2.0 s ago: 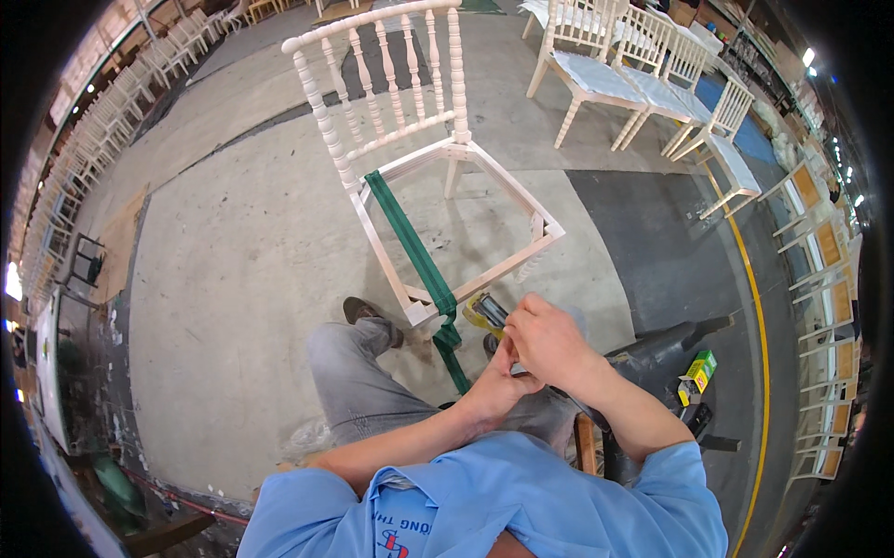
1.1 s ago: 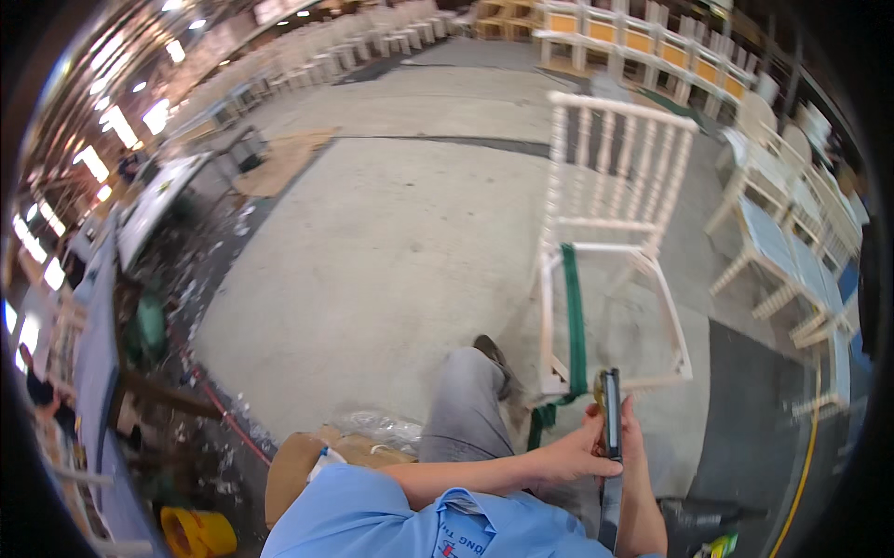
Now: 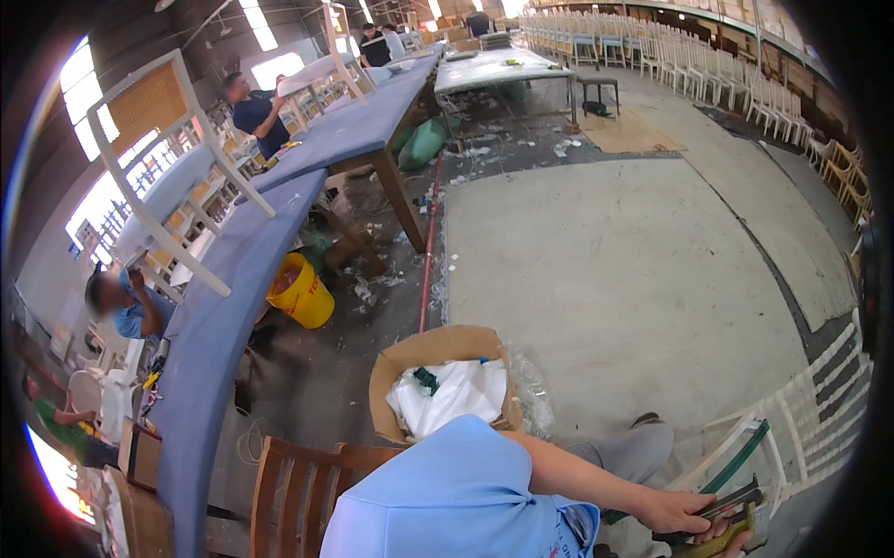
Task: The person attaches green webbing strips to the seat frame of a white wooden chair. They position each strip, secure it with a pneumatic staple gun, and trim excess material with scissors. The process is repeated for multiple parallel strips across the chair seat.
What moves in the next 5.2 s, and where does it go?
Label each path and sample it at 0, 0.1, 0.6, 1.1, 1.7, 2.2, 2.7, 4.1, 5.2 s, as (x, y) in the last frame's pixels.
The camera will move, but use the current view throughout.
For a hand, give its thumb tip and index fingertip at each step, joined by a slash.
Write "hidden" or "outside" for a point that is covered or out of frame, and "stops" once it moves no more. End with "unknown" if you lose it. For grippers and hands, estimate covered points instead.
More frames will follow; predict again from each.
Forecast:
yellow pneumatic staple gun: (724, 522) (723, 534) hidden (753, 551) (717, 505) (713, 505) hidden outside outside
green webbing strip: (735, 460) (735, 460) (708, 480) (715, 482) (722, 471) (721, 470) (714, 472) (718, 457) (698, 448)
left hand: (708, 523)/(715, 517) (699, 534)/(708, 522) (643, 530)/(643, 507) (663, 531)/(654, 534) (700, 495)/(691, 504) (701, 495)/(693, 504) (665, 511)/(691, 494) (661, 508)/(696, 493) (662, 476)/(667, 462)

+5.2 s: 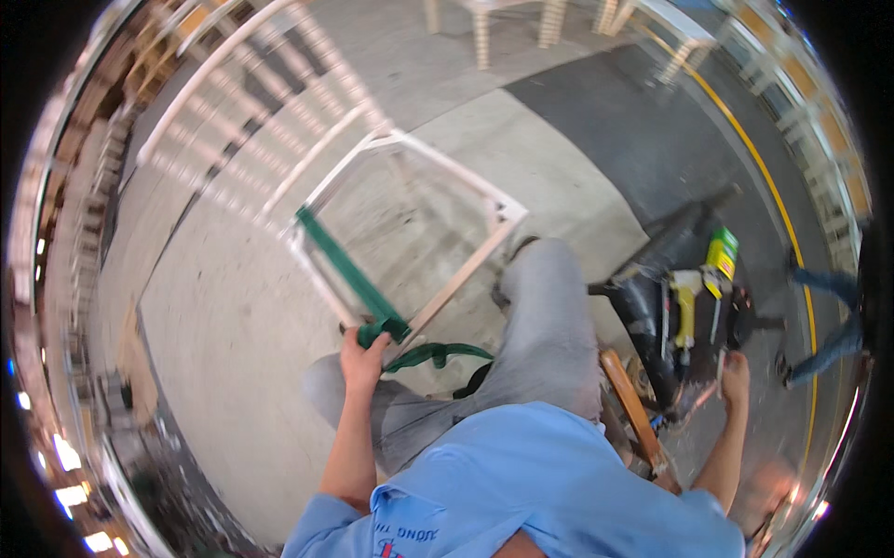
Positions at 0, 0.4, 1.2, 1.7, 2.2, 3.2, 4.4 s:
white wooden chair frame: (352, 193) (352, 193) (352, 193) (352, 193) (352, 192) (340, 211) (340, 211)
red-handled scissors: (721, 365) (508, 309) (427, 330) (647, 301) (692, 343) (699, 356) (699, 356)
green webbing strip: (352, 276) (359, 277) (360, 270) (334, 289) stops
long green webbing strip: hidden hidden hidden (461, 327) (465, 320) (386, 333) (454, 324)
left hand: (384, 335)/(370, 330) (368, 327)/(376, 327) (364, 334)/(371, 326) (450, 302)/(456, 301) (455, 330)/(447, 322) (322, 315)/(330, 307) (439, 303)/(437, 300)
right hand: (720, 356)/(731, 347) (521, 325)/(514, 289) (440, 332)/(425, 317) (632, 297)/(653, 283) (690, 357)/(701, 338) (457, 375)/(449, 365) (463, 299)/(457, 288)

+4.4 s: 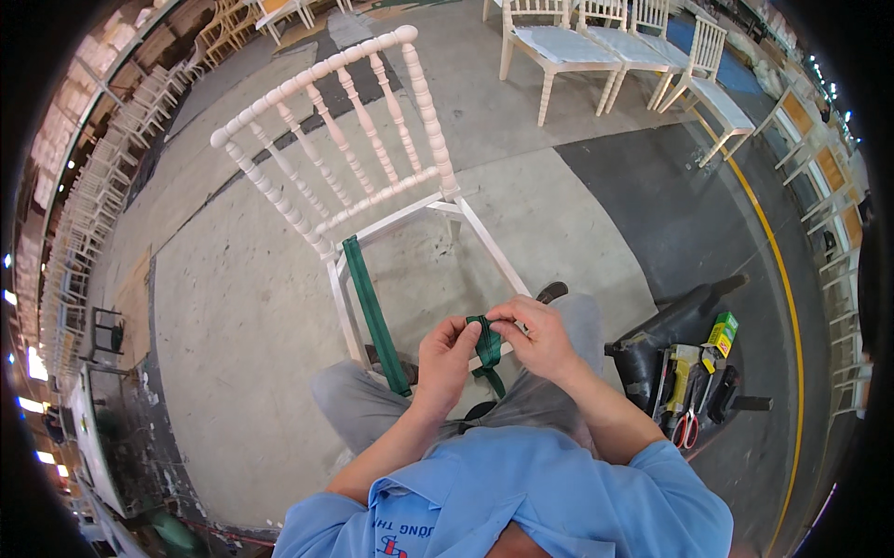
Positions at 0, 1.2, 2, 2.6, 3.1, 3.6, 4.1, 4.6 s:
yellow pneumatic staple gun: (679, 379) (679, 379) (679, 379) (679, 379) (679, 349) (462, 197) (445, 201) (448, 201)
long green webbing strip: (485, 346) (479, 288) (478, 288) (467, 295) (478, 286) (481, 277) stops
left hand: (476, 325)/(474, 322) (429, 205)/(427, 209) (434, 225)/(431, 203) (427, 223)/(428, 201) (431, 228)/(427, 204) (438, 227)/(435, 203) (435, 232)/(436, 203) (438, 228)/(429, 215)
right hand: (498, 326)/(495, 315) (451, 229)/(449, 213) (441, 219)/(436, 203) (691, 382)/(698, 383) (673, 358)/(684, 334) (451, 192)/(460, 200) (434, 197)/(444, 206) (438, 199)/(446, 207)

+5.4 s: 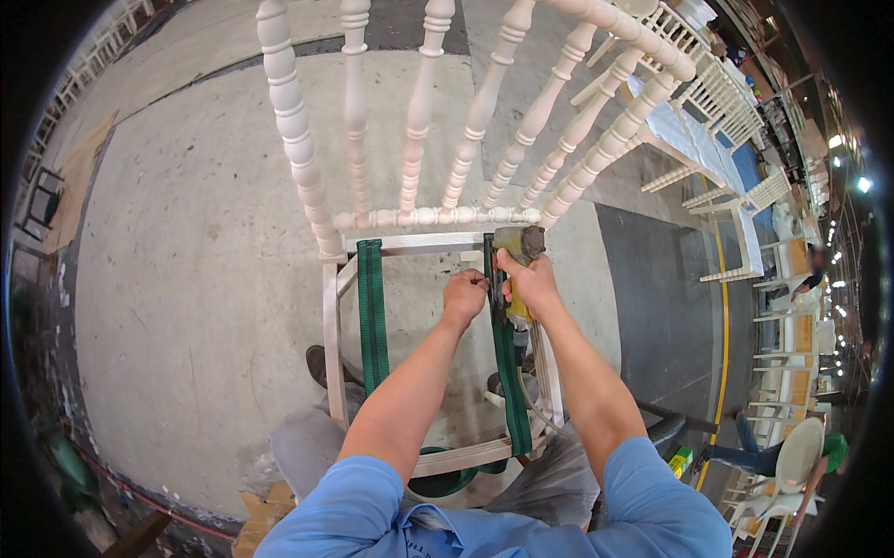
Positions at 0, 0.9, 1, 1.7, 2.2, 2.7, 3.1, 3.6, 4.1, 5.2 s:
white wooden chair frame: (433, 244) (433, 244) (446, 246) (462, 243) (445, 236) (445, 236) (437, 219) (440, 211) (417, 210) (413, 212)
yellow pneumatic staple gun: (517, 262) (577, 294) (640, 335) (646, 487) (637, 487) stops
long green webbing strip: (506, 356) (505, 342) (516, 352) (479, 358) (461, 326) (497, 328) (494, 318) (494, 318) (480, 314) (435, 319)
left hand: (487, 279)/(485, 281) (509, 312)/(514, 315) (521, 335)/(529, 341) (476, 423)/(490, 431) (467, 393)/(484, 396) (512, 436)/(512, 449) (504, 407)/(477, 384) (507, 416)/(469, 404) (499, 412)/(463, 401) (495, 432)/(475, 418)
right hand: (497, 249)/(501, 262) (560, 276)/(559, 280) (620, 315)/(616, 313) (651, 465)/(636, 469) (656, 463)/(655, 457) (486, 406)/(479, 419) (481, 414)/(478, 426) (475, 428)/(470, 432) (492, 397)/(467, 412) (490, 378)/(475, 366)

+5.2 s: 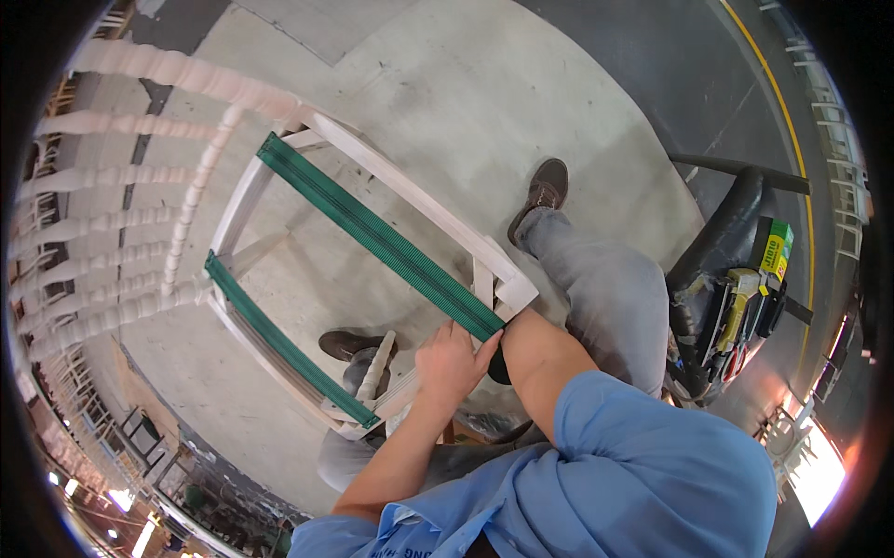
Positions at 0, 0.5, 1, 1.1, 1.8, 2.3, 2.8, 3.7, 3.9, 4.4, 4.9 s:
yellow pneumatic staple gun: (735, 307) (735, 307) (735, 307) (735, 307) (735, 307) (749, 292) (542, 278) (556, 281) (598, 269) (595, 267) (544, 247)
long green webbing strip: (384, 240) (383, 238) (369, 257) (393, 227) (367, 200) (372, 186) (389, 174) (384, 177) (371, 187) (381, 197) (363, 206)
left hand: (498, 334)/(468, 330) (453, 311)/(462, 311) (457, 265)/(454, 258) (461, 257)/(455, 249) (458, 188)/(474, 183) (451, 204)/(464, 199) (470, 201)/(484, 197) (483, 213)/(494, 217) (439, 240)/(439, 248) (503, 270)/(487, 250) (417, 245)/(441, 238)
right hand: (493, 241)/(465, 243) (489, 229)/(458, 240) (484, 227)/(442, 241) (488, 226)/(451, 235) (735, 311)/(743, 305) (731, 288)/(737, 266) (504, 303)/(519, 281) (511, 316)/(527, 295) (555, 307)/(568, 289) (562, 321)/(571, 296) (501, 297)/(511, 277)

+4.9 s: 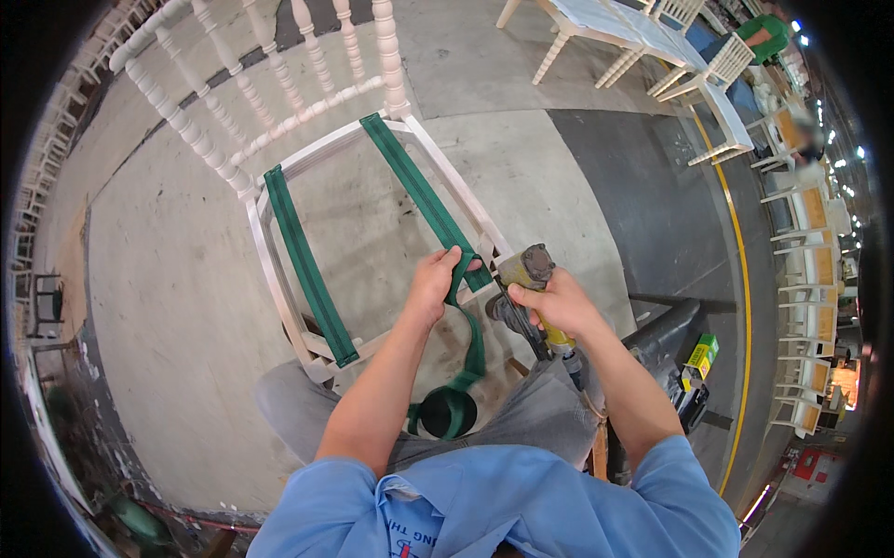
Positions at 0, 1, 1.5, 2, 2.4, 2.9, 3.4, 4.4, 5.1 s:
yellow pneumatic staple gun: (535, 290) (542, 296) (685, 380) (656, 384) stops
red-handled scissors: (656, 442) (656, 442) (656, 442) (656, 442) (649, 457) (588, 334) (545, 328) hidden (672, 520)
long green webbing strip: (430, 206) (432, 204) (453, 222) (480, 239) (470, 255) (486, 257) (503, 260) (482, 354) (482, 354)
green webbing roll: (447, 412) (447, 412) (447, 412) (447, 412) (447, 412) (447, 412) (447, 412) (459, 305) (452, 314)
left hand: (460, 244)/(473, 252) (463, 249)/(474, 260) (459, 289)/(453, 282) (460, 301)/(450, 292) (460, 334)/(450, 326) (454, 278)/(458, 293) (468, 285)/(467, 302) (454, 330)/(447, 329) (453, 311)/(456, 305)
right hand: (511, 289)/(515, 288) (519, 295)/(525, 293) (688, 356)/(679, 359) (660, 421)/(662, 422) (648, 451)/(659, 436) (571, 342)/(573, 311) (523, 330)/(513, 309) (671, 394)/(688, 382) (474, 375)/(479, 302)

